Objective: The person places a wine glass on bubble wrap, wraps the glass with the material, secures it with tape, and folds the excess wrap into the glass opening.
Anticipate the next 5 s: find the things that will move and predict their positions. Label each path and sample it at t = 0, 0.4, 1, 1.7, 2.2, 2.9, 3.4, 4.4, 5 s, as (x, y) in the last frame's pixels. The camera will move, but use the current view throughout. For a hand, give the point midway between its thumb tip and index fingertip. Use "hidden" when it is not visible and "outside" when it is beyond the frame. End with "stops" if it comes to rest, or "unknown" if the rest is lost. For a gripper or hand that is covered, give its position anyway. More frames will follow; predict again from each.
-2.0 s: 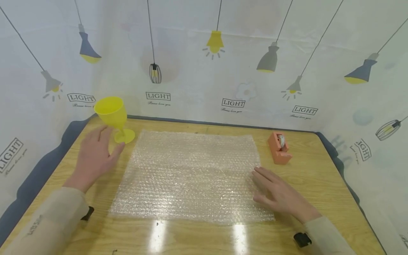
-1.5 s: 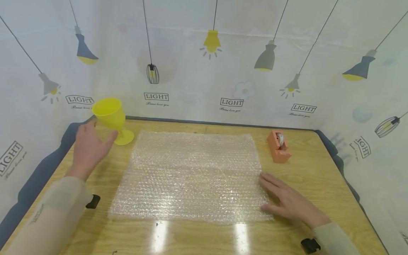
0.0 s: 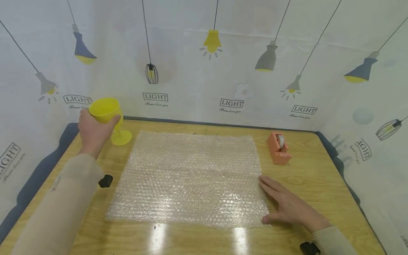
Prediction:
yellow plastic wine glass: (110, 119) (109, 119) (113, 118) (125, 123) (131, 131) (139, 133) (145, 136) (160, 147) (165, 151)
left hand: (111, 113) (109, 112) (115, 111) (127, 119) (133, 125) (142, 130) (148, 133) (162, 143) (168, 147)

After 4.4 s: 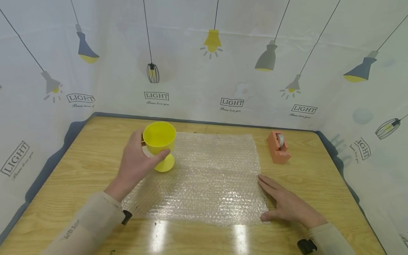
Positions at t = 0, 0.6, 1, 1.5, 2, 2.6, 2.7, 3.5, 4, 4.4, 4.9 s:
yellow plastic wine glass: (161, 145) (166, 149) (169, 151) (174, 154) (180, 156) (190, 160) (192, 160) (206, 166) (213, 168) (221, 172) (229, 174)
left hand: (163, 141) (169, 145) (172, 148) (176, 150) (182, 152) (192, 154) (194, 155) (207, 161) (215, 163) (222, 166) (230, 169)

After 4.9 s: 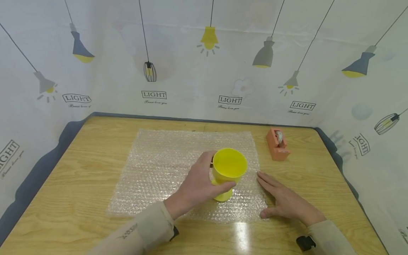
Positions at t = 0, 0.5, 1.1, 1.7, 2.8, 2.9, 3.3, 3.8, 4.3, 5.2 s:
yellow plastic wine glass: (228, 173) (236, 176) (241, 177) (244, 177) stops
left hand: (229, 167) (236, 169) (242, 168) (241, 162) (243, 157) (242, 158) (242, 160) stops

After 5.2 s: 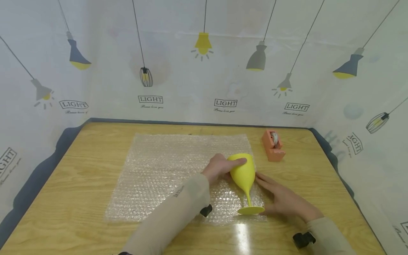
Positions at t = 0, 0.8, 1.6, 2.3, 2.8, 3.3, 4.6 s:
yellow plastic wine glass: (244, 178) (244, 178) (242, 178) (240, 178) (238, 178) (236, 178) (229, 178)
left hand: (237, 163) (237, 163) (234, 161) (231, 159) (228, 157) (226, 159) (222, 162)
right hand: (254, 189) (255, 170) (252, 167) (245, 168) (242, 168) (239, 168) (231, 166)

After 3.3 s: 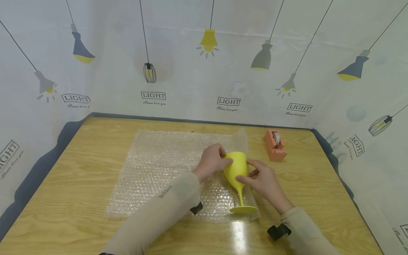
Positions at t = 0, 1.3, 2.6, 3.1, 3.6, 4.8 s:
yellow plastic wine glass: (237, 176) (230, 176) (223, 176) (218, 177) stops
left hand: (228, 158) (224, 161) (215, 164) stops
right hand: (240, 167) (233, 165) (229, 163) (223, 163) (221, 163) (227, 160)

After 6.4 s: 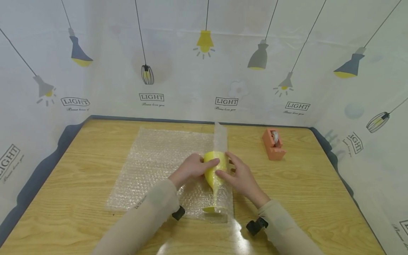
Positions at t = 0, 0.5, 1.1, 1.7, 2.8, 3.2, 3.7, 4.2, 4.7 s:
yellow plastic wine glass: (215, 176) (212, 176) (207, 176) (206, 176) (199, 175) stops
clear bubble wrap sheet: (179, 173) (177, 173) (175, 173) (174, 173) (171, 172) stops
left hand: (214, 165) (207, 160) (199, 157) (200, 159) (205, 164) (203, 165) (200, 165) (196, 165) (197, 163)
right hand: (221, 159) (218, 159) (215, 161) (212, 161) (206, 162) (203, 163) (206, 162) stops

